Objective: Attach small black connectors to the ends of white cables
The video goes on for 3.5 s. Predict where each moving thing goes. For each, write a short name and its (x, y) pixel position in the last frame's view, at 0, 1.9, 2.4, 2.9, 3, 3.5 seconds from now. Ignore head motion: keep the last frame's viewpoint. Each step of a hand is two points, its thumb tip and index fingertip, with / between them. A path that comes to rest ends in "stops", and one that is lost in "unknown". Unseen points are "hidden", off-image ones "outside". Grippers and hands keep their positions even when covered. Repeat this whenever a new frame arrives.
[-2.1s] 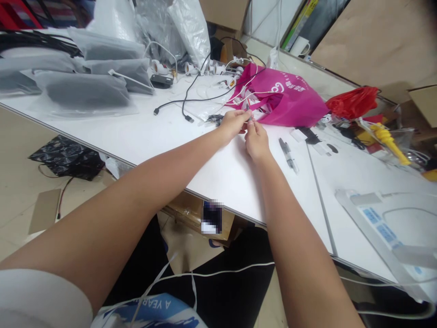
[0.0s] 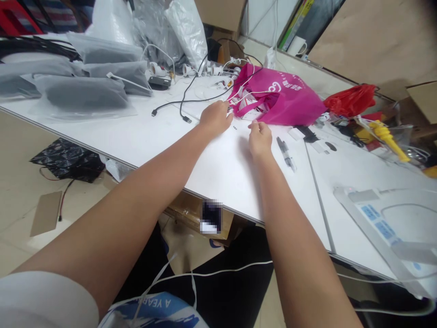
left hand: (231, 114)/(231, 111) (264, 131)/(265, 127) (259, 121)/(255, 127) (239, 104)/(241, 112) (243, 110)/(242, 116) (248, 141)/(252, 144)

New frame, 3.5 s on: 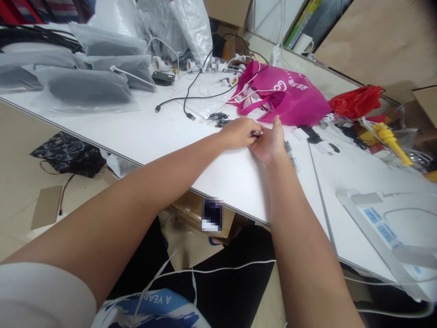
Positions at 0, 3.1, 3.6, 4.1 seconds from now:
left hand: (252, 140)/(256, 143) (260, 103)/(259, 116) (257, 111)/(257, 117) (258, 108)/(251, 117)

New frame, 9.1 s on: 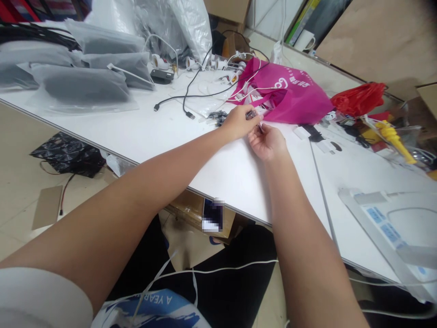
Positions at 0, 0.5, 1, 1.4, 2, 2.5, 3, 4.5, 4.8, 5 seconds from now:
grey pen-shaped connector piece: (284, 147) (284, 147) (284, 147) (284, 147) (284, 147) (284, 147) (284, 147) (276, 141) (266, 114) (262, 112)
left hand: (261, 117)/(256, 119) (238, 92)/(233, 102) (234, 91)/(230, 100) (240, 97)/(236, 104) (254, 122)/(251, 121) (250, 133)/(252, 131) (240, 133)/(240, 130) (228, 89)/(236, 89) (258, 111)/(257, 112) (264, 109)/(258, 118)

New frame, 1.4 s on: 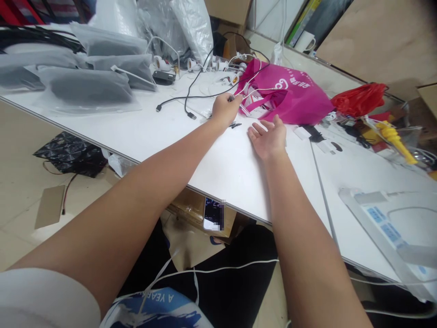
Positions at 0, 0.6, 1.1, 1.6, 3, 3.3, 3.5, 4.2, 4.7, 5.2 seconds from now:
grey pen-shaped connector piece: (285, 147) (285, 147) (285, 147) (285, 147) (276, 140) (266, 114) (262, 112) (257, 122) (254, 122) (253, 119)
left hand: (240, 97)/(236, 105) (255, 122)/(251, 121) (251, 133)/(252, 131) (240, 134)/(241, 130) (229, 89)/(236, 89) (259, 112)/(258, 113) (265, 109)/(259, 118) (267, 107)/(260, 116) (267, 103)/(256, 114) (265, 106)/(264, 114)
right hand: (274, 110)/(261, 118) (255, 123)/(256, 123) (255, 121)/(254, 127) (261, 121)/(258, 126) (275, 149)/(280, 143) (263, 110)/(262, 119) (259, 106)/(261, 117) (259, 105)/(257, 120) (255, 109)/(254, 122) (254, 108)/(253, 119)

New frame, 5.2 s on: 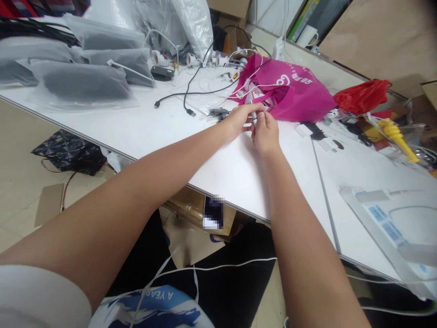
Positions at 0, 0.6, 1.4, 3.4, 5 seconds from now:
grey pen-shaped connector piece: (254, 116) (257, 110) (264, 106) (259, 108) (247, 104)
left hand: (266, 102)/(265, 111) (263, 107)/(265, 111) (267, 110)/(268, 113) (268, 102)/(261, 112) (251, 87)/(250, 95)

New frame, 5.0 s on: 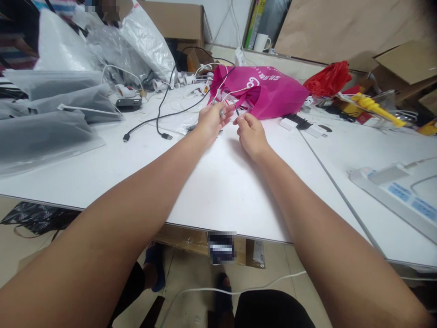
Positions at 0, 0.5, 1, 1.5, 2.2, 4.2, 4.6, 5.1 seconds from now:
grey pen-shaped connector piece: (224, 113) (223, 107) (210, 98) (194, 87) hidden hidden hidden hidden
small white tube piece: hidden hidden hidden hidden hidden (227, 112) (228, 128) hidden
left hand: (223, 95)/(225, 103) (238, 102)/(231, 108) unknown
right hand: (235, 109)/(235, 124) (234, 110)/(234, 125) (234, 109)/(234, 124) (236, 109)/(233, 123) (237, 111)/(235, 123) (244, 127)/(244, 122) (234, 128)/(237, 122) (235, 127)/(235, 122)

